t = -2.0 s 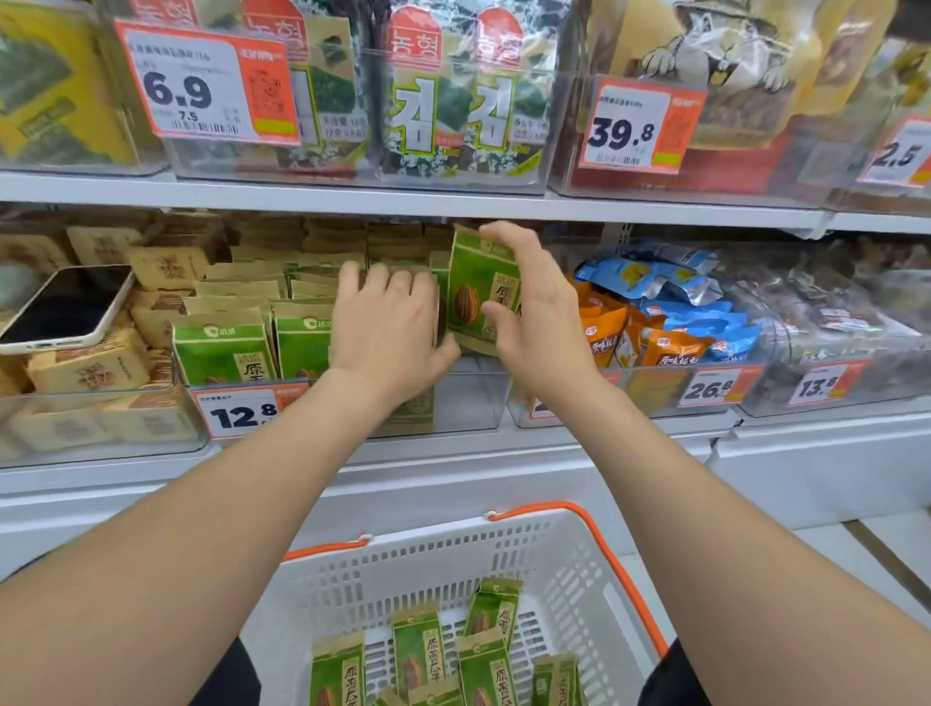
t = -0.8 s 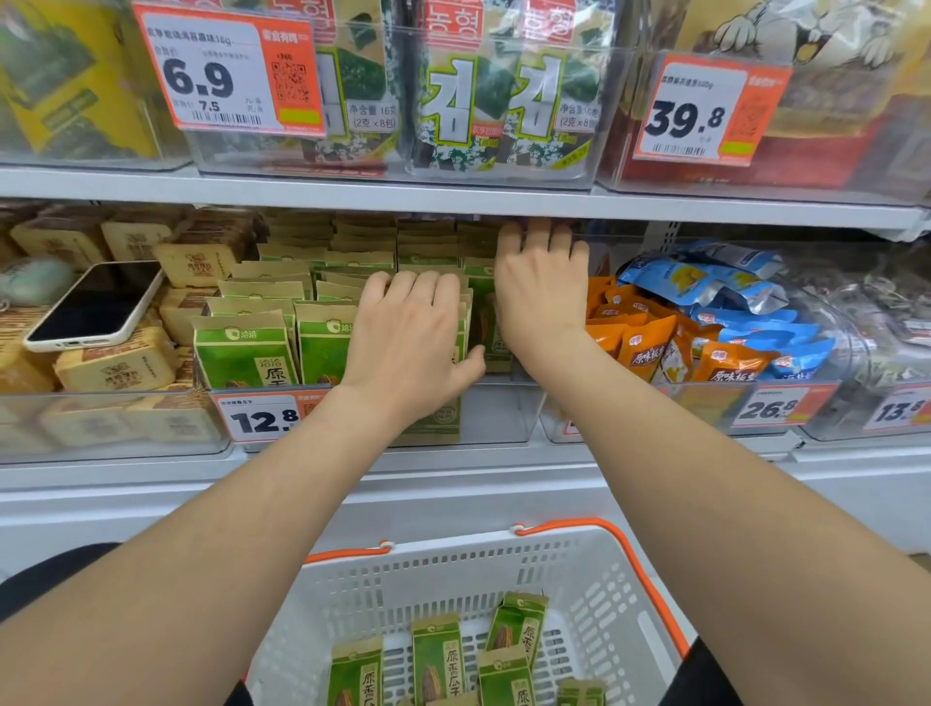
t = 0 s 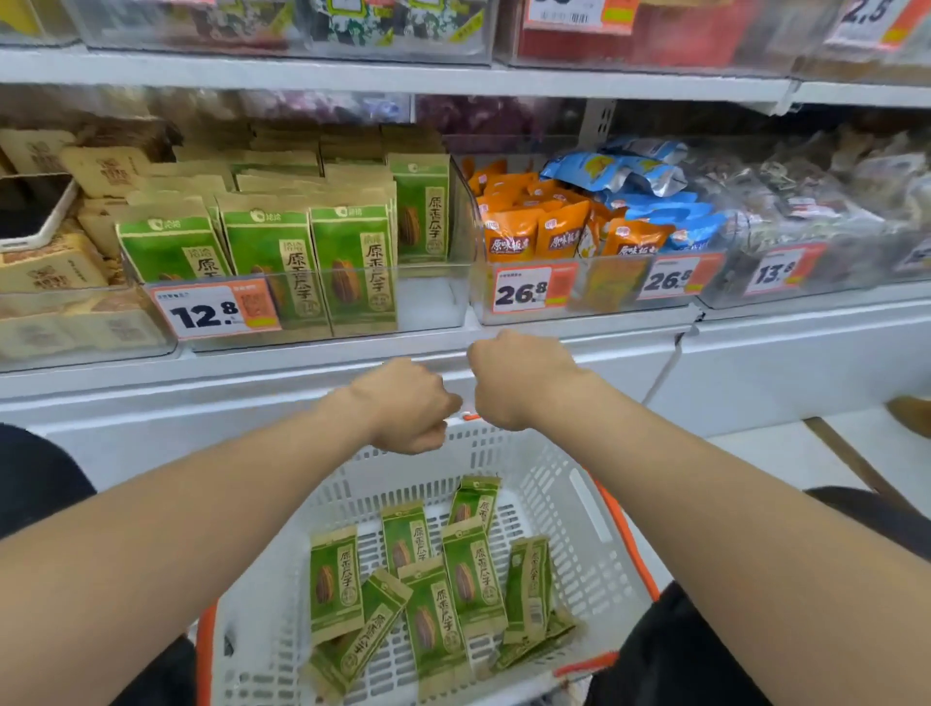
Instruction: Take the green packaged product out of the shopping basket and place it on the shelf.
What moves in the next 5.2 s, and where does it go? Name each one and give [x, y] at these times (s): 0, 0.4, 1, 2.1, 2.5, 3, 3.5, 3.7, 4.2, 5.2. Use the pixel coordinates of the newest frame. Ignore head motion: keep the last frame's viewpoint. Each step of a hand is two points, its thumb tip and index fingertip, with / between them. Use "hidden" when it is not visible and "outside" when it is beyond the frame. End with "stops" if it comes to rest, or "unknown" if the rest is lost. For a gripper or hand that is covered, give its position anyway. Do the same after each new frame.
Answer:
green sunflower seed packet: [361, 635] [361, 635] [373, 632] [410, 357] [434, 216] [414, 192] [416, 215] [414, 216] [415, 209] [426, 223]
left hand: [444, 419]/[435, 408] [413, 540]/[420, 551] [403, 592]/[401, 589] [373, 287]/[383, 331] [383, 179]/[378, 215] [402, 239]/[359, 204] [410, 236]/[366, 176] [409, 234]/[362, 194] [414, 231]/[384, 177] [344, 535]/[335, 547]
right hand: [492, 381]/[486, 371] [490, 504]/[474, 495] [467, 517]/[451, 514] [437, 322]/[448, 287] [446, 239]/[454, 132] [434, 214]/[426, 150] [433, 236]/[436, 161] [447, 227]/[435, 160] [455, 224]/[453, 178] [445, 487]/[425, 484]

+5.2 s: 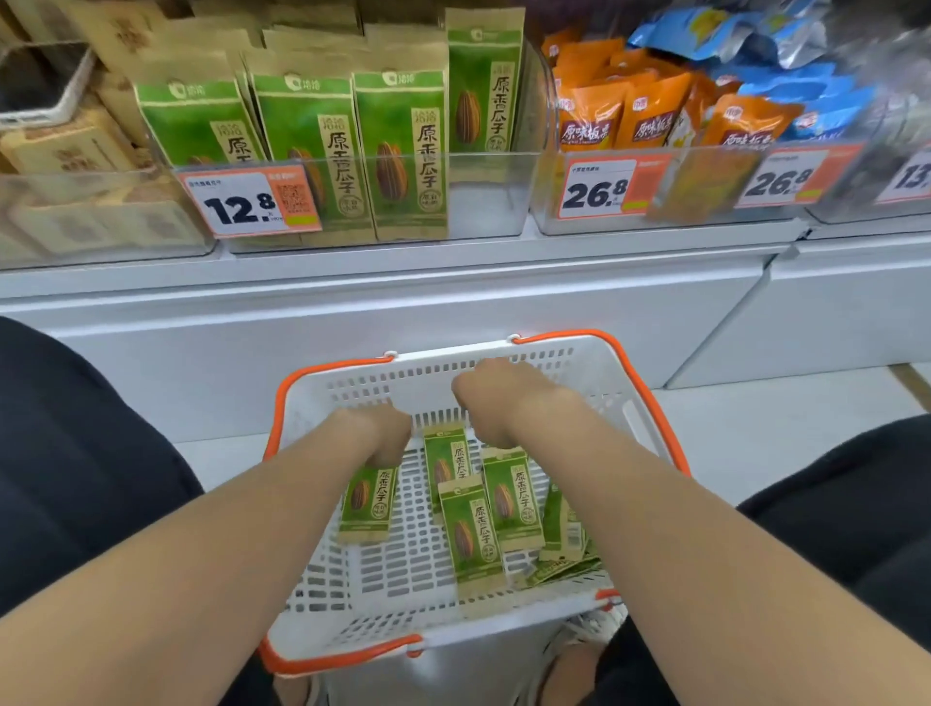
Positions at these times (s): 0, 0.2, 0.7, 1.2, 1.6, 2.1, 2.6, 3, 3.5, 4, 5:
green sunflower seed packet: [368, 498] [368, 498] [368, 498] [374, 510] [398, 510] [479, 352] [496, 227] [497, 115] [491, 98] [482, 123] [482, 108]
left hand: [387, 446]/[379, 457] [379, 468]/[377, 481] [380, 491]/[388, 478] [379, 511]/[392, 486] [404, 493]/[402, 476] [457, 304]/[463, 313] [423, 126]/[471, 204] outside/[438, 56] [464, 115]/[407, 65] [477, 138]/[419, 47] [502, 275]/[486, 277]
right hand: [493, 406]/[471, 402] [489, 416]/[470, 417] [482, 415]/[470, 415] [478, 420]/[463, 417] [493, 425]/[471, 423] [470, 305]/[474, 303] [516, 164]/[515, 161] [478, 81]/outside [498, 81]/[491, 7] [493, 83]/[501, 13] [536, 237]/[536, 214]

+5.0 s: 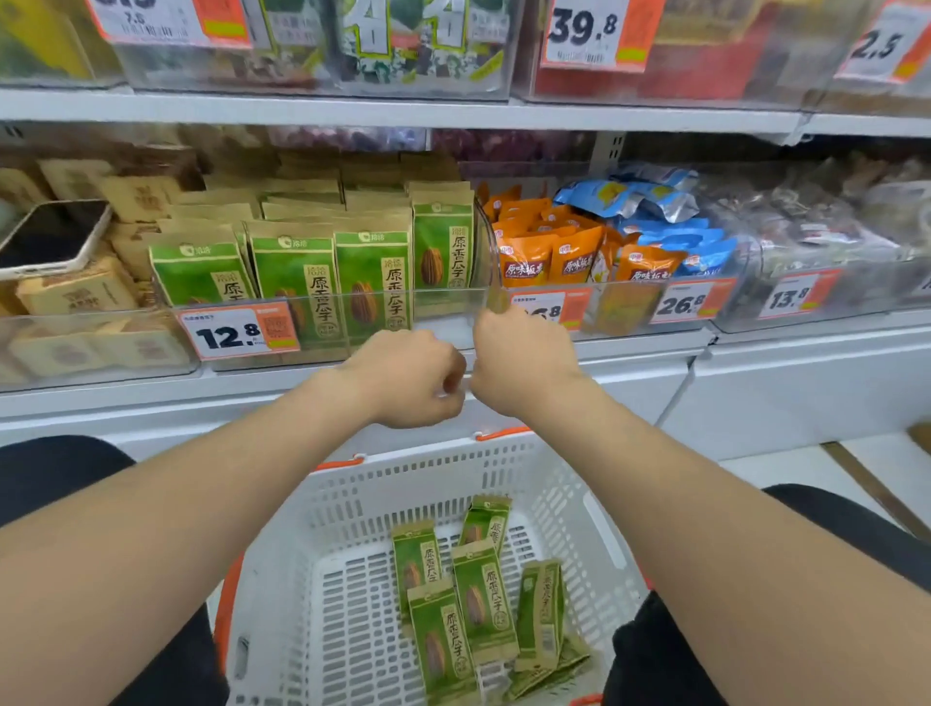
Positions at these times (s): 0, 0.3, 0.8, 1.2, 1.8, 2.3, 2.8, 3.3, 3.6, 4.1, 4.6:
green sunflower seed packet: [442, 643] [442, 643] [442, 643] [454, 646] [479, 590] [454, 412] [479, 209] [430, 234] [430, 249] [435, 245] [441, 266]
left hand: [461, 390]/[447, 390] [471, 488]/[463, 488] [439, 587]/[444, 589] [436, 597]/[458, 594] [474, 518]/[476, 521] [423, 357]/[427, 396] [407, 202]/[410, 214] [419, 283]/[395, 208] [418, 295]/[385, 203] [423, 288]/[386, 209] [456, 287]/[439, 283]
right hand: [488, 359]/[487, 339] [523, 439]/[531, 434] [488, 526]/[486, 515] [486, 522]/[485, 513] [483, 539]/[486, 513] [458, 412]/[478, 348] [496, 248]/[517, 157] [465, 259]/[437, 190] [444, 272]/[448, 211] [444, 276]/[453, 189] [488, 276]/[483, 255]

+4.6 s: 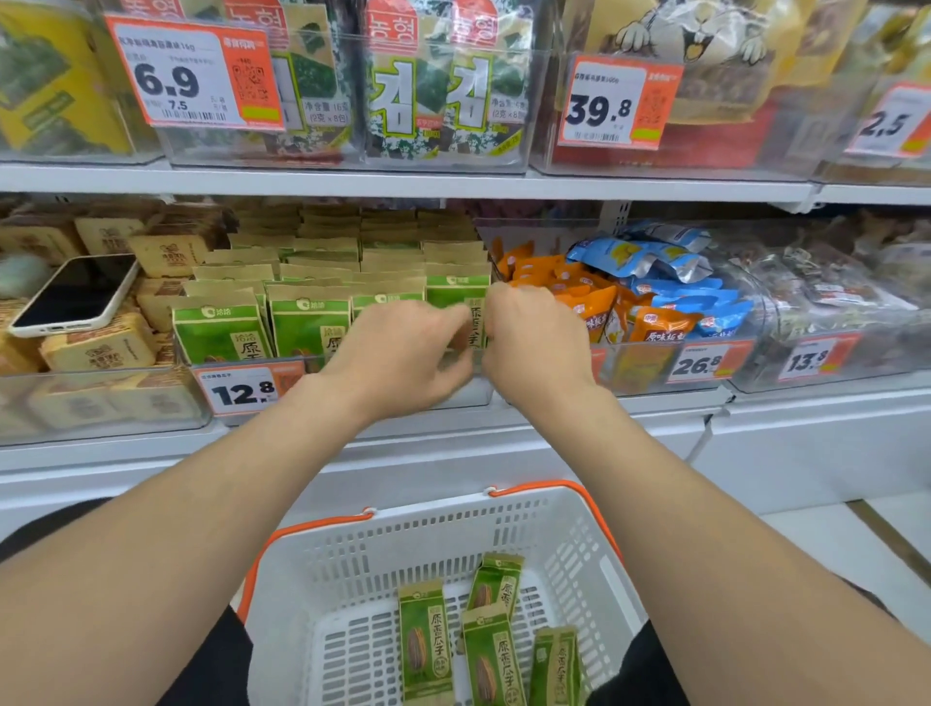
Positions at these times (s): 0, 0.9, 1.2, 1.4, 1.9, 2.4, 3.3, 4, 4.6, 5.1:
green sunflower seed packet: [554, 668] [554, 668] [558, 682] [539, 668] [542, 566] [468, 467] [455, 311] [465, 332] [455, 341] [455, 341]
left hand: [471, 352]/[454, 348] [519, 671]/[590, 666] [545, 690]/[584, 680] [557, 681]/[538, 663] [526, 548]/[535, 523] [437, 399]/[447, 429] [441, 321]/[407, 274] [446, 318]/[437, 283] [521, 487]/[509, 481] [583, 703]/[585, 672]
right hand: [503, 339]/[499, 319] [597, 585]/[581, 574] [588, 572]/[575, 560] [589, 573]/[578, 568] [570, 540]/[557, 523] [489, 436]/[485, 414] [477, 311]/[466, 266] [480, 332]/[511, 274] [575, 518]/[562, 496] [639, 652]/[635, 638]

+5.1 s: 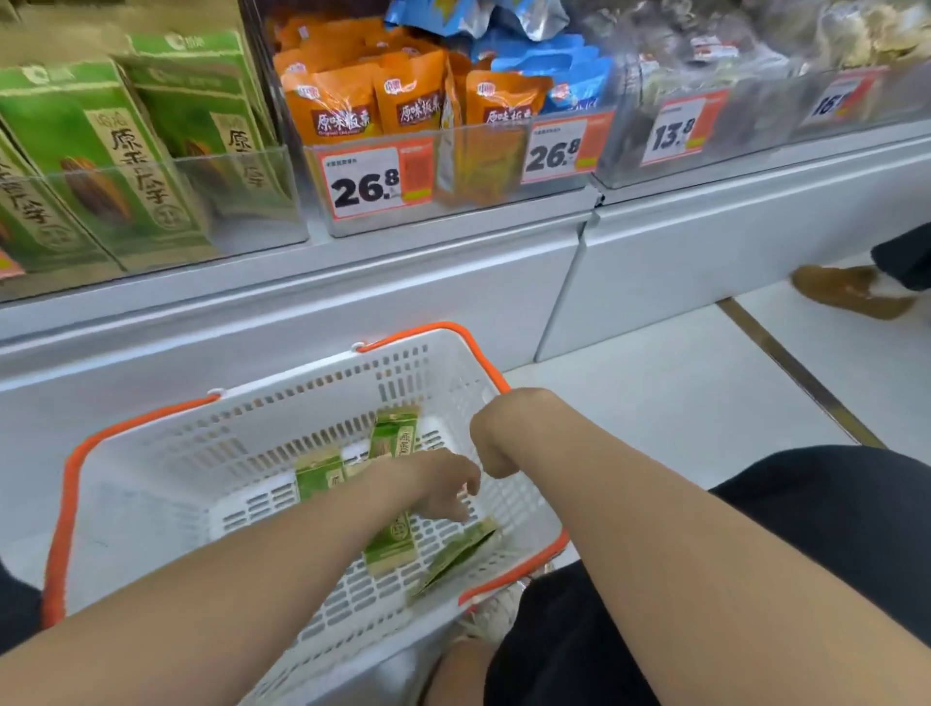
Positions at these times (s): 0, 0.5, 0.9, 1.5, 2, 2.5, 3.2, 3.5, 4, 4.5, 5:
green sunflower seed packet: [454, 558] [470, 543] [441, 505] [299, 320] [161, 148] outside [213, 133] [222, 137] [220, 138] [215, 144] [215, 144]
left hand: [466, 514]/[471, 489] [483, 563]/[471, 533] [450, 473]/[453, 476] [279, 277]/[309, 286] [91, 18]/[122, 52] [54, 24]/outside [184, 145]/[91, 43] [175, 149]/[85, 27] [174, 142]/[68, 22] [177, 125]/[150, 120] [315, 383]/[311, 384]
right hand: [500, 462]/[500, 451] [480, 436]/[485, 434] [496, 431]/[496, 430] [310, 269]/[362, 280] [166, 65]/[213, 47] outside [226, 148]/outside [228, 148]/outside [219, 151]/outside [257, 107]/[246, 56] [401, 368]/[386, 377]

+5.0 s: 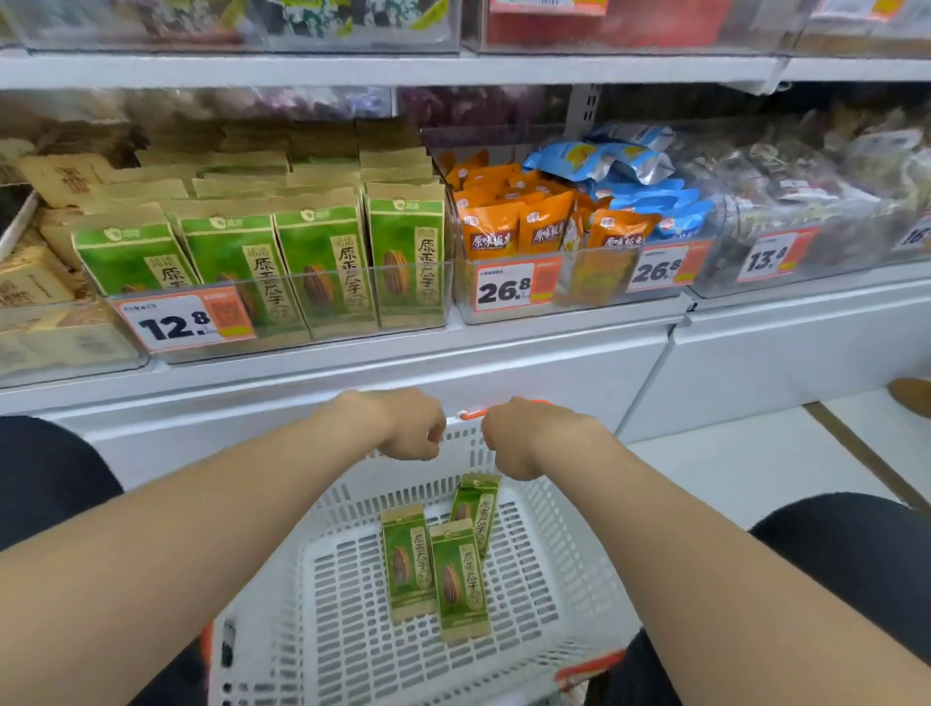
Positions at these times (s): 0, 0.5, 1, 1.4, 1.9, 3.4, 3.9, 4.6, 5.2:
green sunflower seed packet: [458, 579] [458, 579] [469, 575] [471, 525] [428, 406] [386, 186] [376, 184] hidden hidden
left hand: [435, 446]/[427, 446] [433, 532]/[458, 533] [449, 538]/[457, 536] [473, 474]/[466, 492] [429, 305]/[425, 319] [373, 173]/[382, 175] [351, 166]/[357, 171] [388, 210]/[381, 187] [449, 323]/[427, 325]
right hand: [517, 442]/[509, 450] [502, 492]/[491, 484] [503, 488]/[493, 480] [509, 474]/[495, 464] [419, 404]/[439, 317] [435, 217]/[388, 194] [442, 221]/[411, 179] [431, 222]/[427, 189] [481, 350]/[470, 345]

